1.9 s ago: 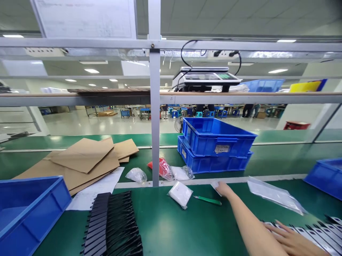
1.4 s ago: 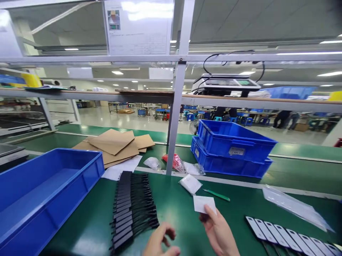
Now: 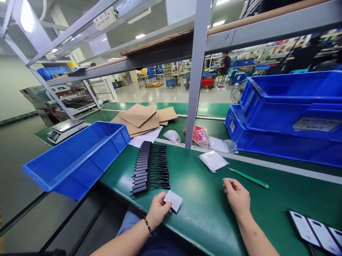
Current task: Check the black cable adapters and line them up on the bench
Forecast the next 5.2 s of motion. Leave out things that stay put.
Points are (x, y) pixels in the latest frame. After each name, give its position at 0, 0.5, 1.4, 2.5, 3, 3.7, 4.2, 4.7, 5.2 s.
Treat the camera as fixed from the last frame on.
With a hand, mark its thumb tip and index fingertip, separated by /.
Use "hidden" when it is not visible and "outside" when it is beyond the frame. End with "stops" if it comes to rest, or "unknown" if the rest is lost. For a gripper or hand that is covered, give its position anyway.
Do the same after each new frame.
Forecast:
small white paper label: (173, 201) (171, 193) (177, 193) hidden (177, 209) (164, 183) (164, 191) (161, 184) (162, 186)
left hand: (173, 201)/(172, 203) (169, 191)/(172, 188) (169, 183)/(180, 187) unknown
right hand: (225, 179)/(224, 182) (307, 220)/(312, 227) (323, 225)/(333, 234) unknown

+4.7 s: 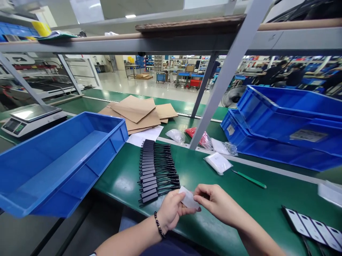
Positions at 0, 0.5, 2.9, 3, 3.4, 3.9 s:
small white paper label: (189, 198) (187, 198) outside outside hidden hidden
left hand: (186, 191)/(193, 195) (180, 188)/(190, 190) outside outside outside (51, 194)/(48, 185)
right hand: (196, 196)/(197, 204) (194, 191)/(194, 197) unknown

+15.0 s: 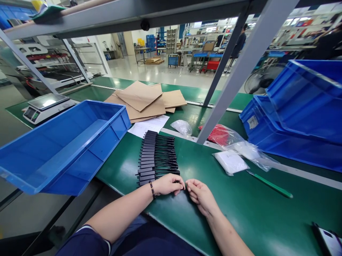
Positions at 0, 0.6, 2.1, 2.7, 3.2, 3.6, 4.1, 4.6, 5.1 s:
left hand: (184, 187)/(184, 189) (179, 183)/(181, 183) (185, 189)/(178, 190) (180, 178)/(185, 177) (168, 179)/(172, 178) (169, 176)/(171, 176) (170, 177)/(172, 179) (172, 179)/(175, 177) (174, 182)/(178, 180)
right hand: (188, 182)/(188, 185) (185, 181)/(185, 183) (182, 183)/(185, 189) (191, 179)/(189, 175) (193, 176)/(191, 175) (192, 176)/(192, 178) (192, 177)/(192, 178) (190, 179)/(187, 176) (183, 181)/(181, 180)

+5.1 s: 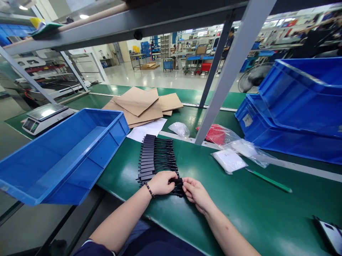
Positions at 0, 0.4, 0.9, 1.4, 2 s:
left hand: (174, 184)/(178, 182) (176, 183)/(181, 178) (185, 183)/(185, 180) (180, 177)/(181, 178) (183, 179)/(179, 180)
right hand: (182, 183)/(181, 182) (187, 172)/(188, 174) (195, 170)/(195, 175) (183, 176)/(184, 180) (182, 177)/(184, 182)

